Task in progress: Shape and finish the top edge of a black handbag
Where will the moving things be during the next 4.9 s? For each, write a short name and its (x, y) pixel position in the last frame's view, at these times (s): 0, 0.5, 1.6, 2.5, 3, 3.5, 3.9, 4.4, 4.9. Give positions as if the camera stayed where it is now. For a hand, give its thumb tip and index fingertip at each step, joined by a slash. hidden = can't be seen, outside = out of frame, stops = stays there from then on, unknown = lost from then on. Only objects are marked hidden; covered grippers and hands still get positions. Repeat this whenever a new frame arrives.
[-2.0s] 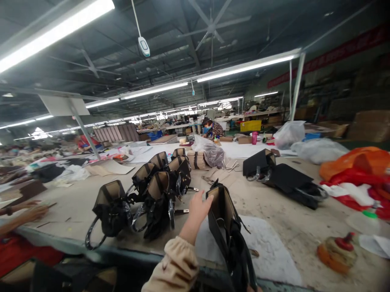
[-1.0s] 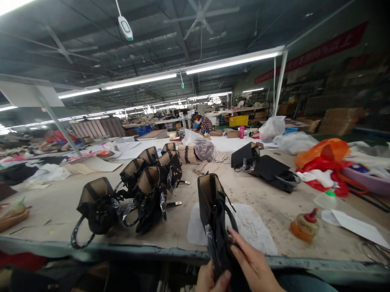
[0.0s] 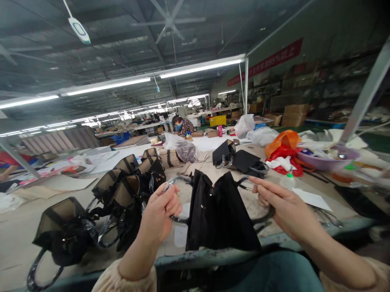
black handbag with wrapped handles: (218, 214) (215, 214) (210, 201) (212, 193) (214, 186) (214, 183) (208, 182) (208, 186) (204, 181)
left hand: (175, 186)/(178, 190) (197, 241)/(195, 231) (194, 206)/(196, 196) (199, 191)/(196, 198) (198, 185)/(199, 186) (199, 187)/(199, 185) (198, 184)/(199, 182) (196, 183)/(197, 181) (193, 179)/(194, 180)
right hand: (261, 187)/(251, 180) (190, 272)/(181, 266) (203, 258)/(191, 251) (270, 211)/(287, 199) unknown

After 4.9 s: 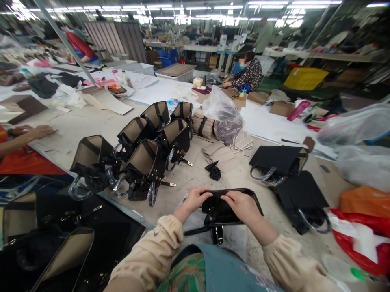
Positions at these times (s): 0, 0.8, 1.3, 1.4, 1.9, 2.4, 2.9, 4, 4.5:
left hand: (212, 194)/(213, 193) (211, 191)/(213, 190) (214, 193)/(216, 190) (215, 193)/(217, 190) (213, 190)/(215, 194) (219, 190)/(215, 194) stops
right hand: (224, 196)/(227, 201) (223, 189)/(228, 195) (225, 190)/(229, 195) (225, 190)/(229, 195) (224, 191)/(229, 196) (224, 191)/(229, 197) (225, 190)/(229, 196) (234, 187)/(237, 192) (234, 187)/(235, 186)

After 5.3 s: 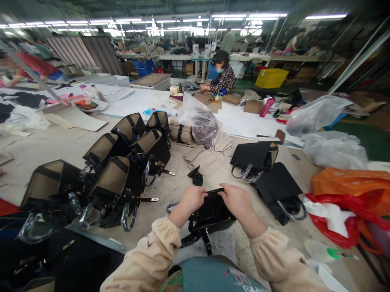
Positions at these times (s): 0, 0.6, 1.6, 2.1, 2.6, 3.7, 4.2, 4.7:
black handbag with wrapped handles: (213, 212) (213, 212) (217, 212) (218, 213) (218, 213) (218, 212) (226, 215) (223, 217)
left hand: (206, 194)/(205, 198) (206, 194)/(205, 198) (214, 191)/(211, 194) (216, 193)/(213, 195) (222, 189)/(218, 190) (206, 184)/(205, 188) unknown
right hand: (221, 192)/(221, 185) (221, 191)/(222, 189) (227, 189)/(226, 187) (227, 190)/(229, 191) (234, 199)/(237, 186) (225, 232)/(237, 210) (253, 224)/(245, 208) (246, 213)/(237, 201)

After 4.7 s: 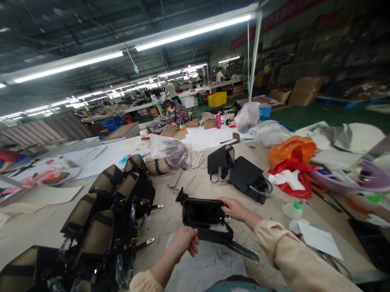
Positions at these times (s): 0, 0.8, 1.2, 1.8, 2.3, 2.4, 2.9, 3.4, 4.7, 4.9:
left hand: (198, 227)/(196, 238) (206, 202)/(204, 203) (205, 199)/(203, 201) (206, 200)/(205, 203) (204, 198)/(204, 201) (204, 198)/(204, 201) (206, 197)/(205, 199) (206, 198)/(205, 200) (199, 197)/(197, 197) (200, 196)/(197, 197)
right hand: (224, 207)/(214, 201) (223, 206)/(216, 200) (215, 204)/(213, 197) (215, 202)/(214, 200) (212, 202)/(212, 200) (212, 201)/(212, 200) (212, 198)/(214, 201) (213, 200)/(216, 204) stops

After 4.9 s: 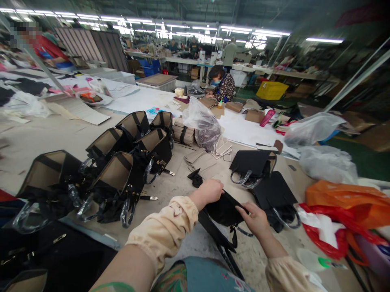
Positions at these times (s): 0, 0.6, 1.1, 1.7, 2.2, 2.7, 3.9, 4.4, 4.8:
black handbag with wrapped handles: (222, 215) (220, 216) (218, 215) (218, 215) (216, 215) (215, 216) (215, 218) (213, 217) (218, 218)
left hand: (224, 192)/(219, 190) (221, 196)/(216, 193) (217, 189)/(212, 188) (218, 188)/(213, 186) (217, 189)/(211, 188) (213, 188)/(211, 188) (214, 184)/(213, 184) (213, 186)/(212, 183) (207, 196)/(207, 184)
right hand: (238, 207)/(238, 209) (227, 197)/(230, 203) (228, 197)/(231, 204) (227, 198)/(231, 205) (221, 191)/(224, 197) (221, 191)/(225, 197) (220, 192)/(224, 198) (216, 188)/(219, 192) (221, 190)/(223, 193)

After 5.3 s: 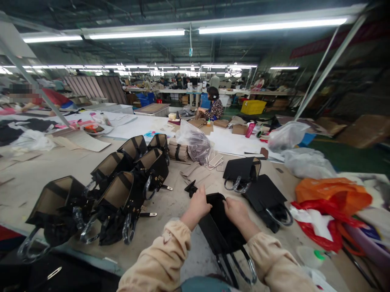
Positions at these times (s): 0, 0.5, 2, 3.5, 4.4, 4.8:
black handbag with wrapped handles: (222, 225) (222, 227) (221, 223) (218, 222) (214, 222) (213, 222)
left hand: (208, 205)/(204, 187) (210, 201)/(212, 194) (216, 193)/(214, 193) (203, 194)/(204, 191) (206, 197)/(206, 196) (204, 197)/(205, 198)
right hand: (224, 201)/(226, 206) (222, 203)/(223, 206) (219, 196)/(222, 200) (217, 196)/(219, 201) stops

